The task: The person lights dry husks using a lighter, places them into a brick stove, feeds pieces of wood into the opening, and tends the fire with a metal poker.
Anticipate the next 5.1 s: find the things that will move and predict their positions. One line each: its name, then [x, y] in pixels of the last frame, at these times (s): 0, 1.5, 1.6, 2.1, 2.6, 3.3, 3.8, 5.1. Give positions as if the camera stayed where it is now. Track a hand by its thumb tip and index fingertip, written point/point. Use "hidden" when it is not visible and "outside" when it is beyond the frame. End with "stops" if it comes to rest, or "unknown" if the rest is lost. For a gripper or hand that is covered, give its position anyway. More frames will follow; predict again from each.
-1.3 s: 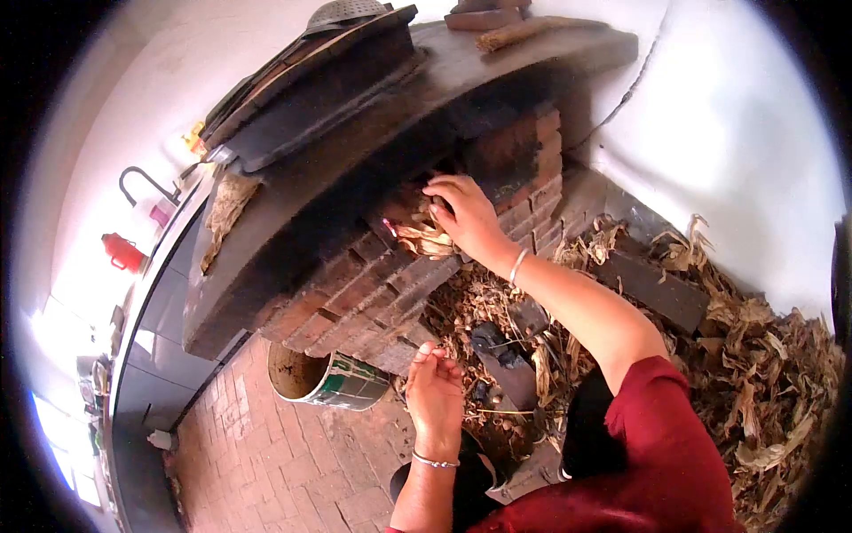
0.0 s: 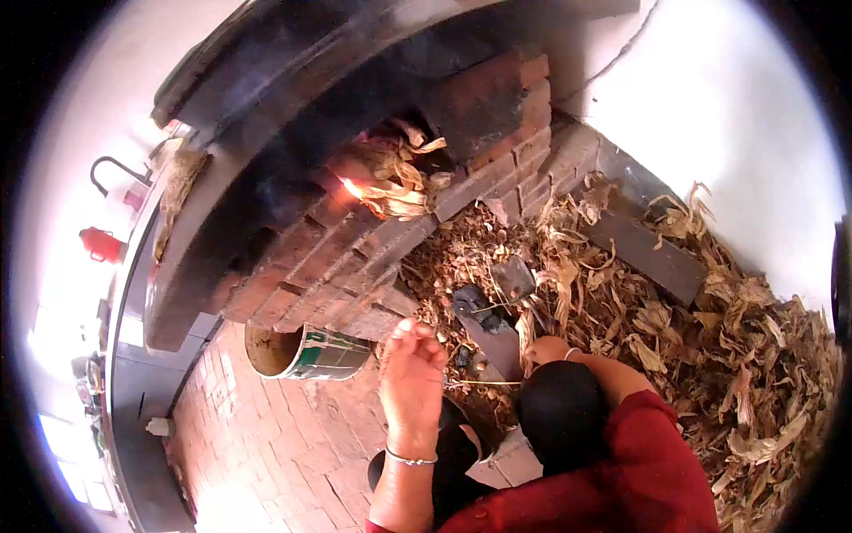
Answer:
small handful of dry corn husks: [526, 333] [397, 154] [394, 153] [385, 141] [403, 139] [403, 139] [403, 139] hidden
bunch of broad pale corn husks: hidden hidden hidden hidden [558, 279] [560, 276] [563, 275] [412, 160]
right hand: [527, 362]/[528, 358] [407, 152]/[402, 144] [397, 148]/[394, 139] [378, 151]/[391, 118] [558, 259]/[558, 241] [555, 315]/[566, 315] [567, 302]/[574, 305] [434, 199]/[449, 191]

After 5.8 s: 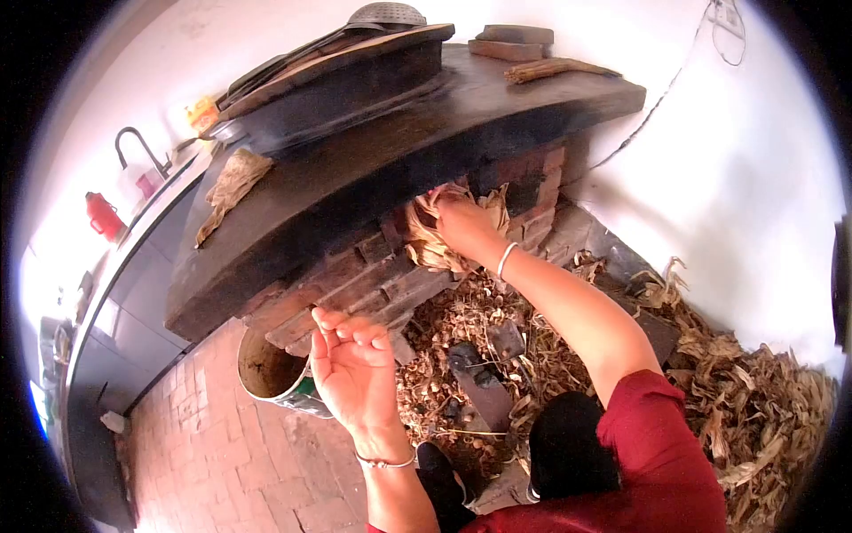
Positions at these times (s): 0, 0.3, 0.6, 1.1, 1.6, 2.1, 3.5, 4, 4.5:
handful of pale dry corn husks: hidden hidden hidden hidden [627, 404] [623, 405] [550, 280] [445, 214] [433, 210]
left hand: [317, 335]/[315, 312] [319, 334]/[317, 311] [320, 334]/[317, 312] [322, 334]/[319, 312] [356, 329]/[355, 308] [407, 314]/[415, 299] [386, 316]/[390, 301] [356, 323]/[353, 308] [347, 329]/[343, 311]
right hand: [441, 218]/[448, 212] [427, 219]/[427, 214] [412, 215]/[420, 204] [491, 242]/[493, 244] [642, 375]/[645, 365] [628, 419]/[634, 406] [575, 313]/[579, 294] [459, 222]/[466, 212] [432, 196]/[440, 199]

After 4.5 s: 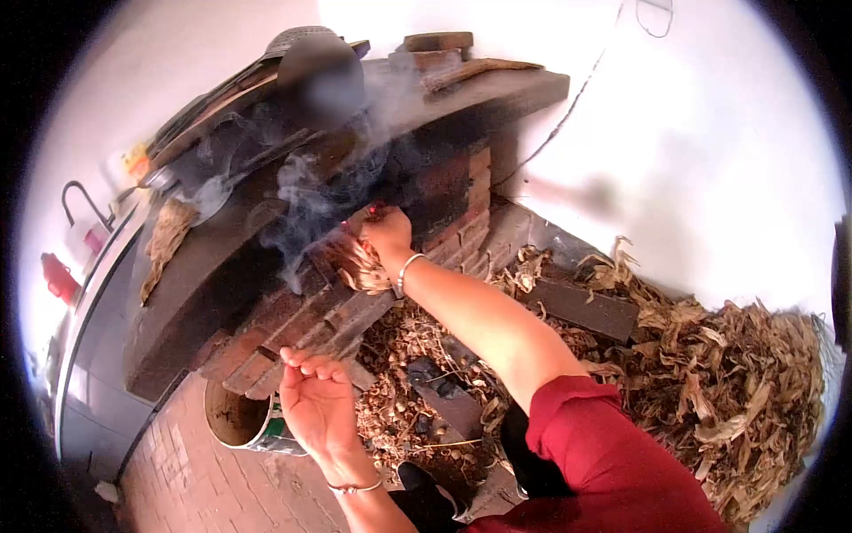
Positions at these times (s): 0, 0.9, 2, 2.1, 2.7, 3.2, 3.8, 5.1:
handful of pale dry corn husks: [362, 233] [362, 242] [387, 243] stops
orange-tan dry corn husks: [695, 396] [695, 396] [695, 396] [695, 396] [697, 399] [683, 367] [560, 429] [582, 362]
left hand: [290, 368]/[283, 352] [299, 366]/[293, 350] [325, 357]/[324, 346] [331, 353]/[331, 342] [337, 343]/[339, 333] [312, 352]/[312, 342] [331, 370]/[335, 358] [353, 375]/[357, 363]
right hand: [358, 220]/[368, 221] [369, 254]/[368, 226] [603, 422]/[601, 414] [626, 433]/[624, 424] [707, 420]/[708, 417] [686, 389]/[689, 385] [578, 441]/[578, 436] [598, 370]/[600, 362]

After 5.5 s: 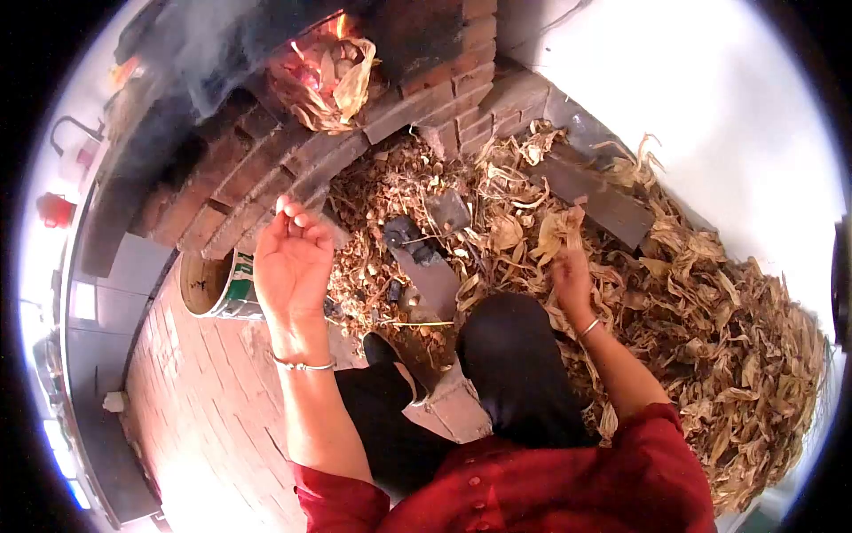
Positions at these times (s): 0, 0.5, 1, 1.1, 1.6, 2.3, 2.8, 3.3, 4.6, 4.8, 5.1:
charred wooden plank: [423, 266] [423, 266] [423, 266] [423, 266] [424, 268] [420, 278] [448, 226] [436, 209] [383, 161] stops
left hand: [277, 216]/[283, 200] [270, 232]/[276, 214] [260, 252]/[264, 240] [260, 254]/[263, 239] [257, 257]/[260, 239] [264, 245]/[268, 232] [287, 231]/[296, 214] [277, 235]/[285, 218] unknown
right hand: [554, 268]/[559, 253] [475, 334]/[468, 320] [448, 289]/[455, 273] [449, 287]/[458, 274] [450, 292]/[462, 282] [449, 298]/[463, 292] [498, 260]/[505, 242] [493, 244]/[499, 229] [439, 187]/[448, 175] [434, 184]/[444, 173] [429, 176]/[441, 169]

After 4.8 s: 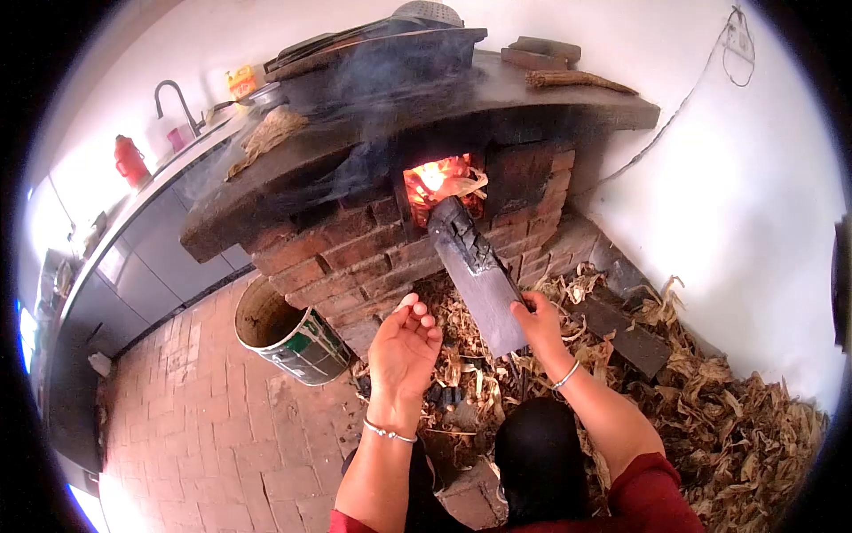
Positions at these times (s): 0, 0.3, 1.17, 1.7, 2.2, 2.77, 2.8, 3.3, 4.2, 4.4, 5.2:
charred wooden plank: [477, 276] [475, 273] [460, 266] [461, 266] [475, 274] [470, 252] [470, 249] [459, 230] [577, 346] [606, 376] [617, 389]
left hand: [402, 309]/[411, 298] [404, 308]/[413, 298] [403, 309]/[413, 297] [411, 309]/[420, 298] [416, 310]/[424, 297] [418, 308]/[427, 297] [418, 308]/[427, 297] [421, 307]/[429, 295] [410, 307]/[420, 294] [412, 309]/[422, 296] [407, 312]/[416, 299]
right hand: [512, 305]/[519, 298] [508, 298]/[516, 295] [488, 273]/[499, 271] [488, 267]/[495, 271] [511, 286]/[515, 286] [499, 265]/[504, 270] [497, 262]/[502, 268] [477, 229]/[484, 237] [604, 369]/[609, 362] [624, 392]/[631, 387] [523, 434]/[528, 433]

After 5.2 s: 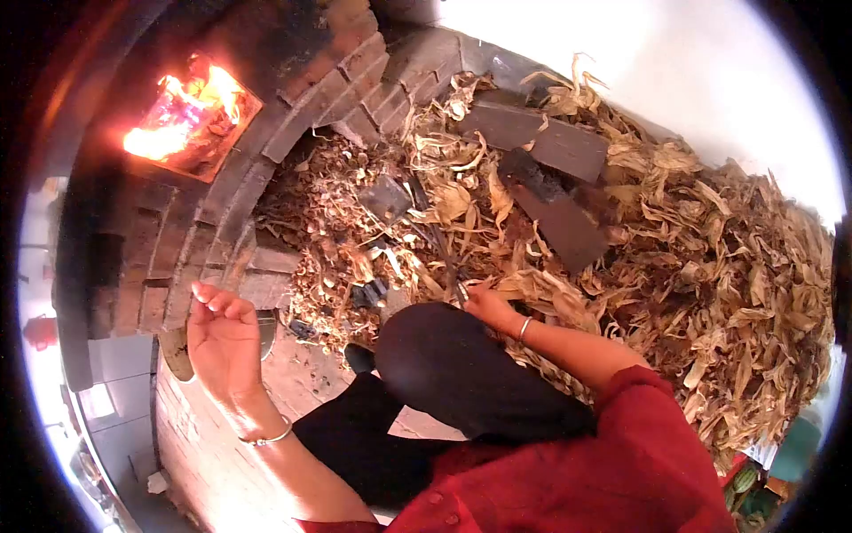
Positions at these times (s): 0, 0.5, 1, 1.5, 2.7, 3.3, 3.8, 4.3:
long-handled metal fire shovel (poker): [442, 251] [452, 252] [458, 269] [452, 260] [458, 277] [460, 307] [423, 245] [354, 224]
right hand: [464, 304]/[470, 298] [492, 270]/[490, 268] [519, 297]/[516, 285] [517, 326]/[525, 325] [575, 344]/[575, 325] [556, 373]/[544, 349] [588, 353]/[578, 329] [560, 316]/[531, 281]

